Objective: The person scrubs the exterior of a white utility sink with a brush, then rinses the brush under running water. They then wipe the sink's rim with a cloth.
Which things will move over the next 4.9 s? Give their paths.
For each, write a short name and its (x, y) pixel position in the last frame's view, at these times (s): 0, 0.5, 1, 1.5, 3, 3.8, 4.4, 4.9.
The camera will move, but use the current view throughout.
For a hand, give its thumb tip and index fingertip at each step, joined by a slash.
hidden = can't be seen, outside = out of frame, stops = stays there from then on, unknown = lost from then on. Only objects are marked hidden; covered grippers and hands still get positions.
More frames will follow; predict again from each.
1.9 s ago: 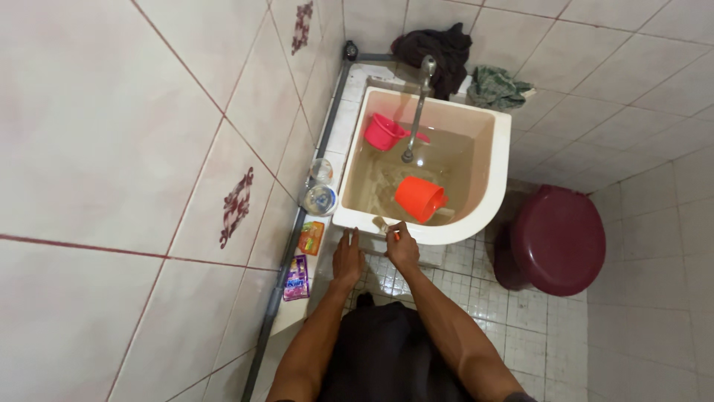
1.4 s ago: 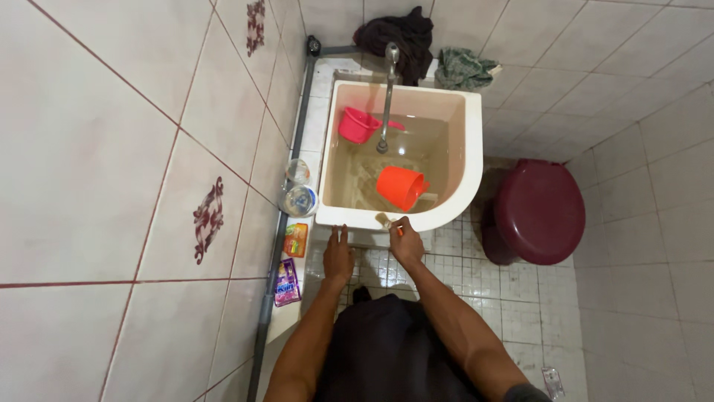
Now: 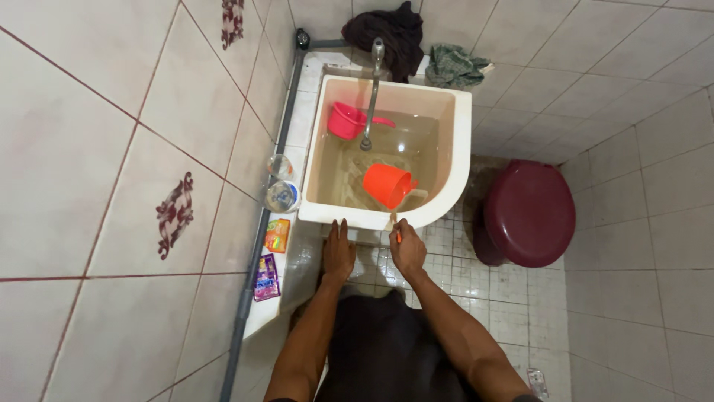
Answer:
small orange-handled paintbrush: (396, 228) (360, 225) (335, 217) (312, 211) (362, 221) (399, 225) (406, 232) (413, 234)
left hand: (354, 244)/(343, 219) (329, 238)/(321, 213) (316, 233)/(313, 209) (303, 229)/(302, 208) (335, 232)/(339, 211) (352, 240)/(359, 215) (365, 240)/(368, 218) (373, 243)/(377, 219)
right hand: (393, 231)/(397, 229) (356, 229)/(360, 227) (331, 221)/(335, 217) (308, 214)/(313, 211) (361, 225)/(366, 223) (399, 229)/(402, 227) (403, 238)/(406, 234) (415, 238)/(415, 237)

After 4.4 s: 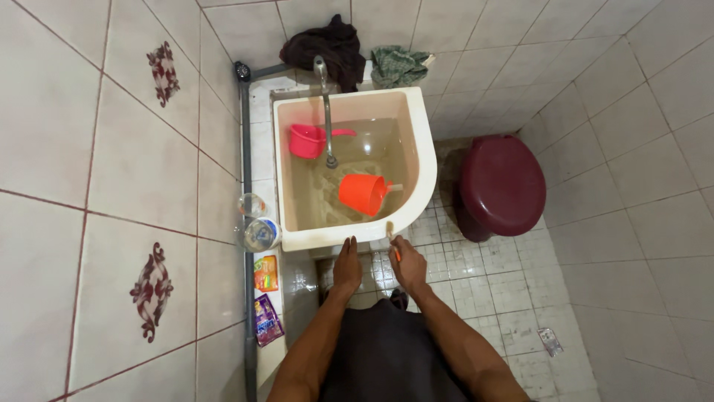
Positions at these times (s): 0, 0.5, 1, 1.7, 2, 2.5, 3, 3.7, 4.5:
small orange-handled paintbrush: (393, 242) (400, 243) (419, 232) (421, 233) (423, 228) (431, 209) (436, 189) (436, 197) (443, 165)
left hand: (354, 259)/(352, 236) (363, 260)/(361, 235) (370, 260)/(368, 235) (380, 260)/(376, 237) (381, 253)/(378, 229) (386, 241)/(384, 218) (384, 229)/(386, 210) (385, 221)/(390, 203) (401, 200)/(402, 183)
right hand: (391, 249)/(393, 244) (402, 246)/(402, 245) (421, 235)/(421, 234) (422, 239)/(422, 238) (426, 232)/(424, 231) (433, 212)/(433, 212) (437, 192)/(439, 190) (440, 199)/(438, 200) (446, 167)/(447, 169)

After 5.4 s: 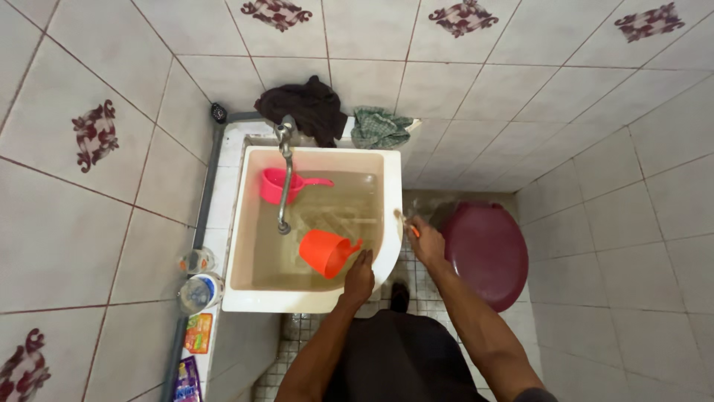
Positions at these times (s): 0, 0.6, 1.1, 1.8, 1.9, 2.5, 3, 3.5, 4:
small orange-handled paintbrush: (407, 223) (418, 226) (417, 206) (418, 176) (418, 173) (417, 151) (421, 139) (410, 159) (412, 177)
left hand: (367, 268)/(371, 248) (386, 258)/(386, 237) (394, 257)/(394, 236) (407, 236)/(404, 213) (406, 234)/(404, 211) (408, 227)/(402, 206) (403, 225)/(398, 204) (398, 227)/(394, 208) (400, 236)/(396, 216)
right hand: (407, 227)/(408, 223) (423, 225)/(422, 224) (422, 206)/(422, 203) (421, 178)/(421, 175) (420, 174)/(421, 170) (419, 153)/(420, 149) (423, 142)/(422, 139) (410, 166)/(409, 160) (412, 184)/(412, 178)

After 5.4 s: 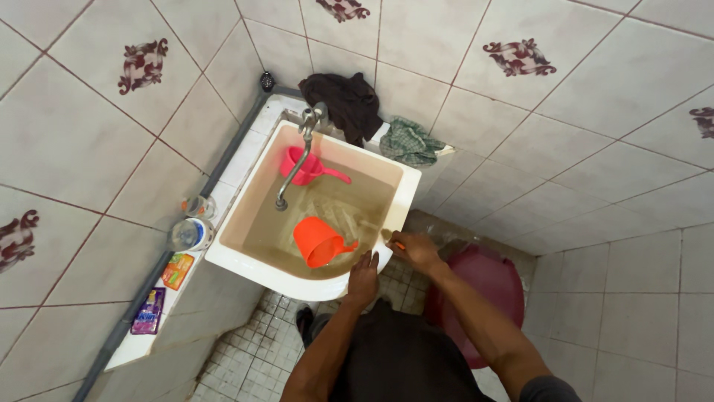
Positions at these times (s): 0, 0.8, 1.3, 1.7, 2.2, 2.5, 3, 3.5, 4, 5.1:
small orange-handled paintbrush: (394, 240) (397, 237) (405, 225) (402, 200) (410, 172) (401, 160) (383, 149) (375, 149) (356, 140) (326, 133)
left hand: (372, 274)/(375, 252) (360, 275)/(364, 253) (344, 272)/(349, 250) (347, 256)/(351, 235) (363, 234)/(366, 213) (367, 223)/(369, 202) (349, 212)/(354, 191) (340, 209)/(346, 187) (327, 206)/(334, 187) (313, 202)/(318, 180)
right hand: (388, 245)/(392, 243) (397, 238)/(398, 233) (401, 226)/(404, 220) (400, 204)/(403, 196) (405, 175)/(409, 168) (397, 163)/(401, 155) (381, 149)/(383, 144) (372, 149)/(376, 145) (354, 140)/(357, 135) (325, 140)/(330, 133)

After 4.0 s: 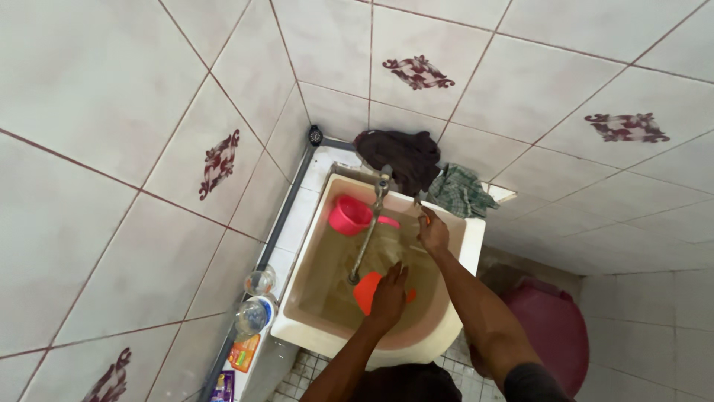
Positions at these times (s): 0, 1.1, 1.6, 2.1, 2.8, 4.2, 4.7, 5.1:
small orange-handled paintbrush: (422, 212) (392, 209) (386, 209) (399, 210) (408, 240) (341, 182) (317, 182) (328, 178)
left hand: (399, 291)/(404, 269) (383, 287)/(387, 262) (379, 291)/(383, 262) (379, 290)/(383, 263) (383, 265)/(376, 240) (348, 177)/(337, 184) (324, 178)/(314, 184) (338, 172)/(332, 180)
right hand: (421, 214)/(421, 206) (392, 218)/(395, 207) (384, 208)/(384, 198) (399, 213)/(399, 205) (412, 246)/(411, 242) (328, 257)/(333, 229) stops

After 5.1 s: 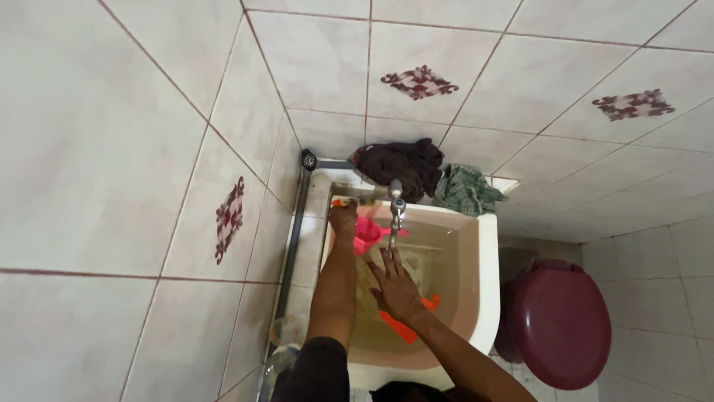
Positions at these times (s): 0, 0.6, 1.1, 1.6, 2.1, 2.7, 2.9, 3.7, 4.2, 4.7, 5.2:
small orange-handled paintbrush: (346, 203) (329, 200) (324, 200) (317, 210) (324, 208) (325, 223) (321, 230) (320, 251) (323, 231) (329, 208) (335, 197)
left hand: (355, 196)/(349, 205) (335, 197)/(325, 207) (329, 196)/(322, 206) (321, 206)/(311, 211) (328, 207)/(320, 210) (326, 223)/(317, 227) (324, 228)/(315, 232) (321, 250)/(313, 253) (326, 231)/(317, 232) (331, 207)/(322, 210) (335, 198)/(335, 192)

